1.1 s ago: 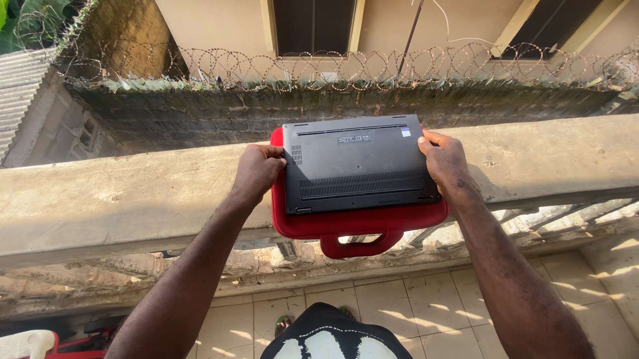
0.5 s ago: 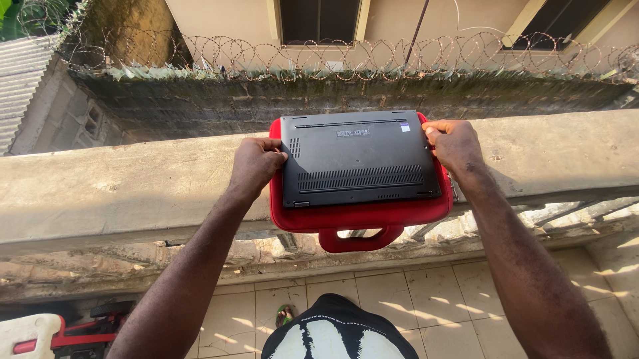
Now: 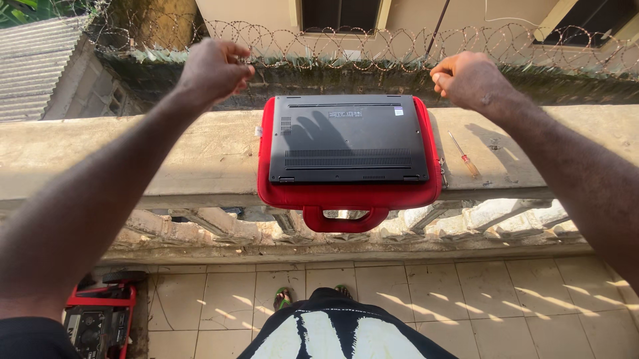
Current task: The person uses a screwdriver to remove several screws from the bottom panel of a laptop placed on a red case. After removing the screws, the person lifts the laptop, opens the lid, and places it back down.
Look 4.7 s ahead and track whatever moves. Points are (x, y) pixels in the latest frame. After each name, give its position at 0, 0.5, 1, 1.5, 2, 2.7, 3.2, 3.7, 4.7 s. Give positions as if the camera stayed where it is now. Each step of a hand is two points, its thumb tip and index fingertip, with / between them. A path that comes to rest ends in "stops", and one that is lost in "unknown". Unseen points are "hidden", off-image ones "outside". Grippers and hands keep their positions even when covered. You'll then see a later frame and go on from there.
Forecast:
left hand: (249, 69)/(247, 55) (300, 28)/(295, 30) (313, 97)/(295, 71) (315, 116)/(293, 89) (313, 125)/(287, 93) (314, 133)/(289, 94) (296, 117)/(289, 86) (277, 109)/(280, 82) (292, 108)/(277, 80)
right hand: (438, 74)/(435, 74) (427, 8)/(417, 19) (384, 100)/(400, 80) (365, 129)/(384, 101) (364, 134)/(381, 107) (358, 133)/(381, 103) (375, 118)/(400, 91) (380, 113)/(399, 91) (378, 118)/(397, 91)

